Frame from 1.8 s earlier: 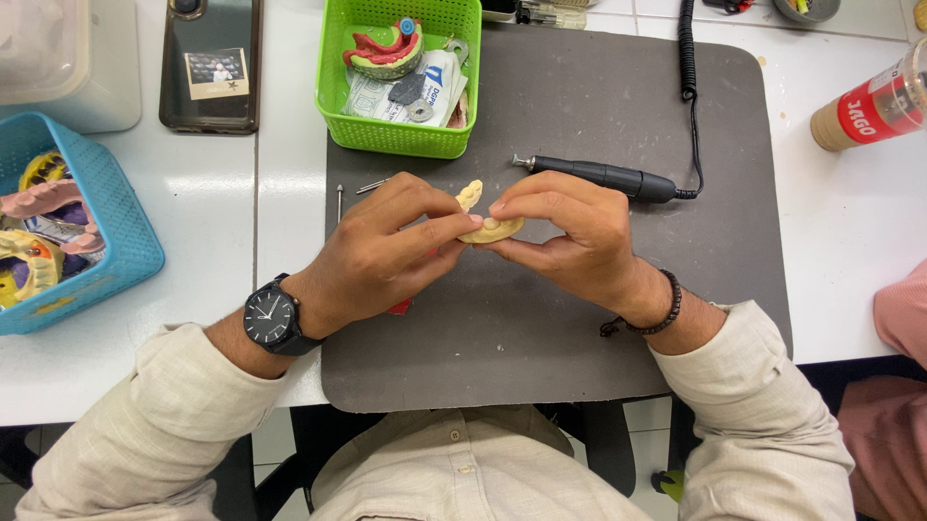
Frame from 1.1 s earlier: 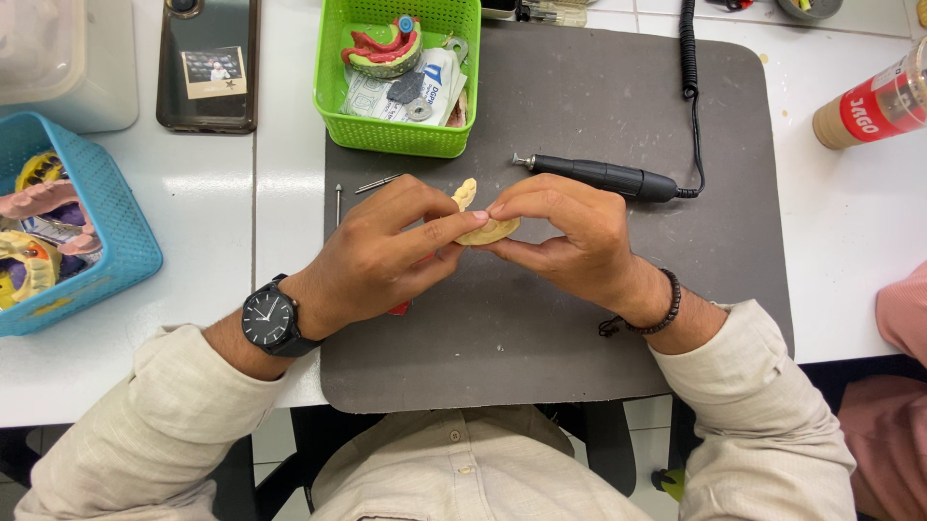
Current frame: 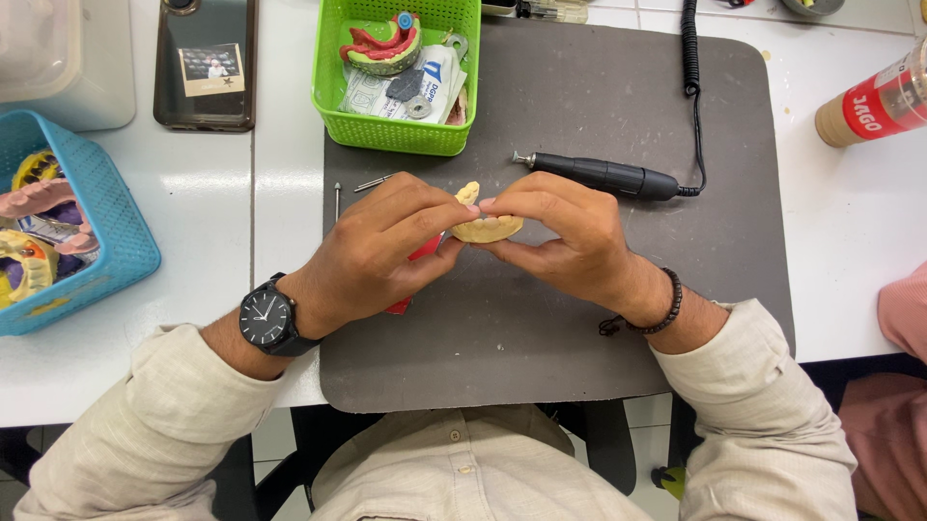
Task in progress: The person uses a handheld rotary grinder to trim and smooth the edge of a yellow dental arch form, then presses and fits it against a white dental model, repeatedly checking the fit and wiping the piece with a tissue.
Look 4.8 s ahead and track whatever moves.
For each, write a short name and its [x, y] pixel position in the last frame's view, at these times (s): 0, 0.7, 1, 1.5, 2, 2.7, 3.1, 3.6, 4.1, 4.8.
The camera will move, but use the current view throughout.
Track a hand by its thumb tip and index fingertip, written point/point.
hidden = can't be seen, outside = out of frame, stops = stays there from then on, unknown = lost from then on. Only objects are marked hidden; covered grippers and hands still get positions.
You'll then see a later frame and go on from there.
yellow dental arch form: [479, 226] [478, 225] [477, 234] [476, 242] [477, 230] [477, 234] [482, 233] [460, 223] [455, 222] [369, 117]
left hand: [459, 246]/[478, 210] [460, 244]/[478, 205] [461, 253]/[474, 223] [457, 256]/[470, 238] [458, 246]/[467, 210] [459, 249]/[472, 227] [457, 244]/[478, 221] [474, 253]/[483, 163] [468, 253]/[478, 167] [409, 154]/[359, 64]
right hand: [480, 240]/[488, 204] [478, 241]/[485, 207] [477, 245]/[491, 218] [478, 252]/[498, 232] [483, 250]/[480, 212] [479, 247]/[488, 217] [484, 240]/[505, 215] [496, 257]/[510, 247] [497, 259]/[511, 249] [448, 264]/[440, 247]

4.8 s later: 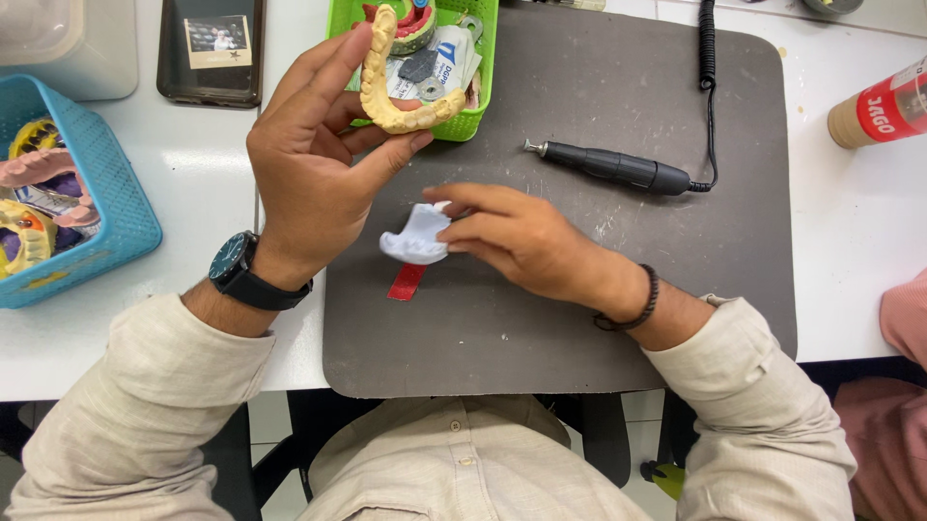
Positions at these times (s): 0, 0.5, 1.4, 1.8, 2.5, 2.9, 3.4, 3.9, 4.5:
yellow dental arch form: [378, 98] [434, 148] [459, 208] [431, 162] [441, 203] [464, 245] [463, 245] [469, 222] [473, 199]
white dental model: [417, 237] [512, 231] [511, 234] [516, 228] [585, 148] [522, 180] [540, 162] [537, 217] [549, 212]
left hand: [417, 138]/[370, 42] [449, 191]/[447, 94] [464, 259]/[493, 169] [455, 214]/[448, 134] [464, 245]/[452, 182] [476, 294]/[479, 211] [474, 276]/[469, 214] [464, 251]/[470, 216] [462, 221]/[468, 175]
right hand: [452, 252]/[445, 235] [533, 268]/[546, 236] [498, 194]/[509, 181] [491, 268]/[512, 185] [571, 201]/[578, 94] [538, 223]/[548, 125] [565, 182]/[548, 116] [542, 251]/[551, 210] [493, 222]/[499, 189]

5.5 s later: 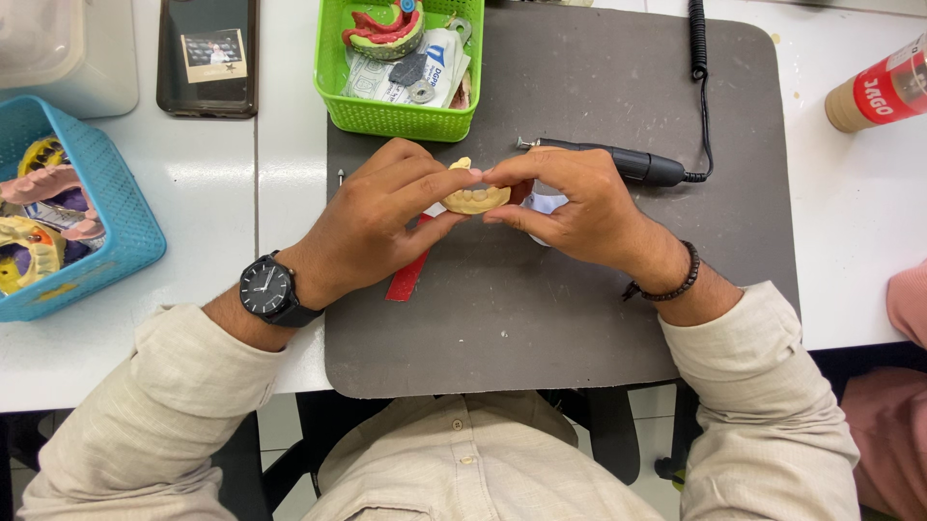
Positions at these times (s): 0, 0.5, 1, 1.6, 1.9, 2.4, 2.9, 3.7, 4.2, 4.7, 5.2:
yellow dental arch form: [472, 197] [467, 198] [467, 198] [468, 212] [485, 166] [483, 150] [484, 158] [489, 161] [482, 172] [478, 157] [479, 159]
left hand: [459, 224]/[480, 172] [463, 218]/[443, 175] [465, 220]/[434, 173] [460, 221]/[472, 189] [479, 267]/[482, 134] [463, 211]/[458, 109] [477, 231]/[473, 118] [480, 243]/[476, 132] [483, 261]/[474, 157] [474, 243]/[467, 140] [475, 246]/[469, 144]
right hand: [489, 221]/[484, 178] [488, 224]/[466, 185] [491, 223]/[468, 185] [506, 191]/[483, 147] [512, 177]/[526, 164] [510, 176]/[516, 148] [505, 192]/[515, 157] [503, 199]/[526, 111] [502, 199]/[496, 146] [502, 198]/[506, 128] [503, 200]/[506, 130]

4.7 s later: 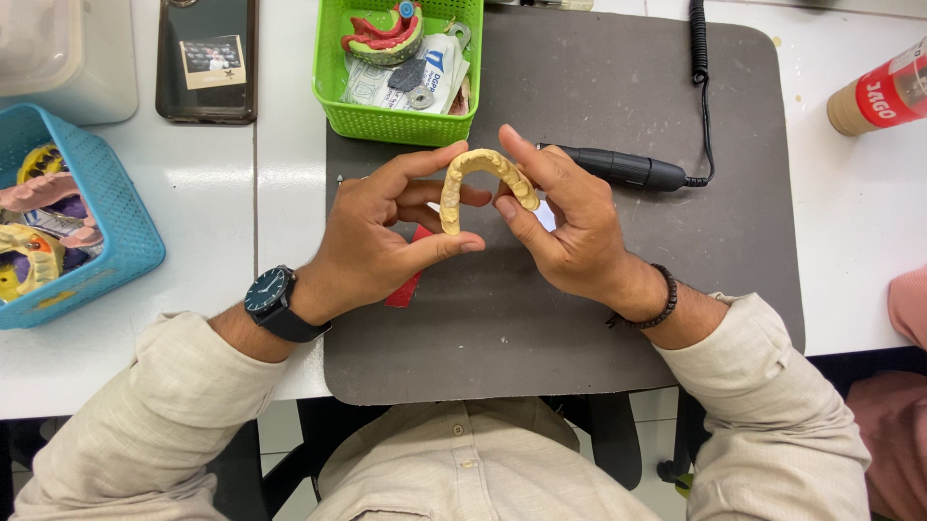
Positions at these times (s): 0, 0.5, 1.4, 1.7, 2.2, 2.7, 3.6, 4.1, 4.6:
left hand: [474, 248]/[466, 145] [475, 251]/[468, 149] [475, 253]/[470, 151] [475, 254]/[471, 152] [475, 253]/[470, 147] [474, 254]/[470, 149] [458, 212]/[456, 129] [461, 216]/[459, 132] [462, 219]/[457, 132]

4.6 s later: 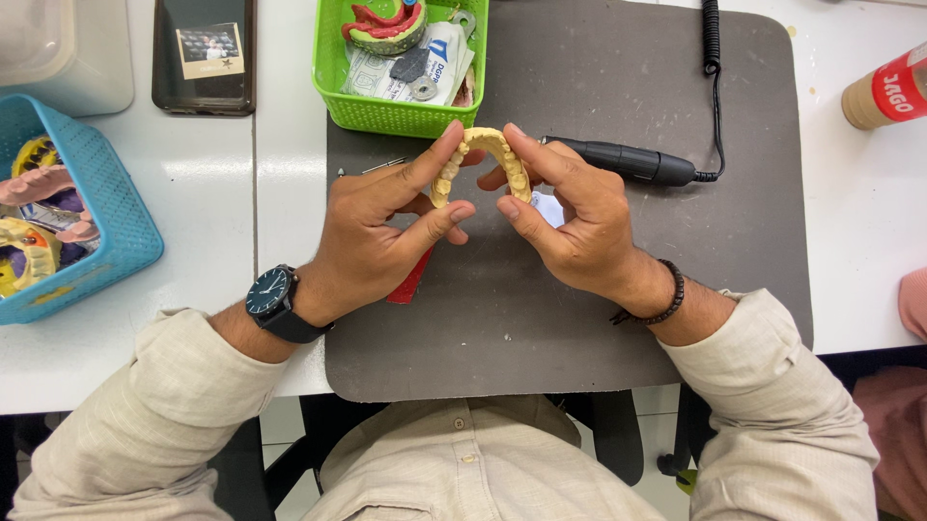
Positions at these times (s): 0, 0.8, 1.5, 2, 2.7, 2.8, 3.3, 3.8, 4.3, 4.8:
left hand: [465, 214]/[461, 125] [467, 217]/[458, 121] [467, 216]/[461, 119] [466, 212]/[454, 112] [462, 211]/[427, 146] [461, 208]/[426, 154] [464, 208]/[438, 135] [463, 209]/[449, 134] [460, 207]/[426, 157] [464, 209]/[442, 147]

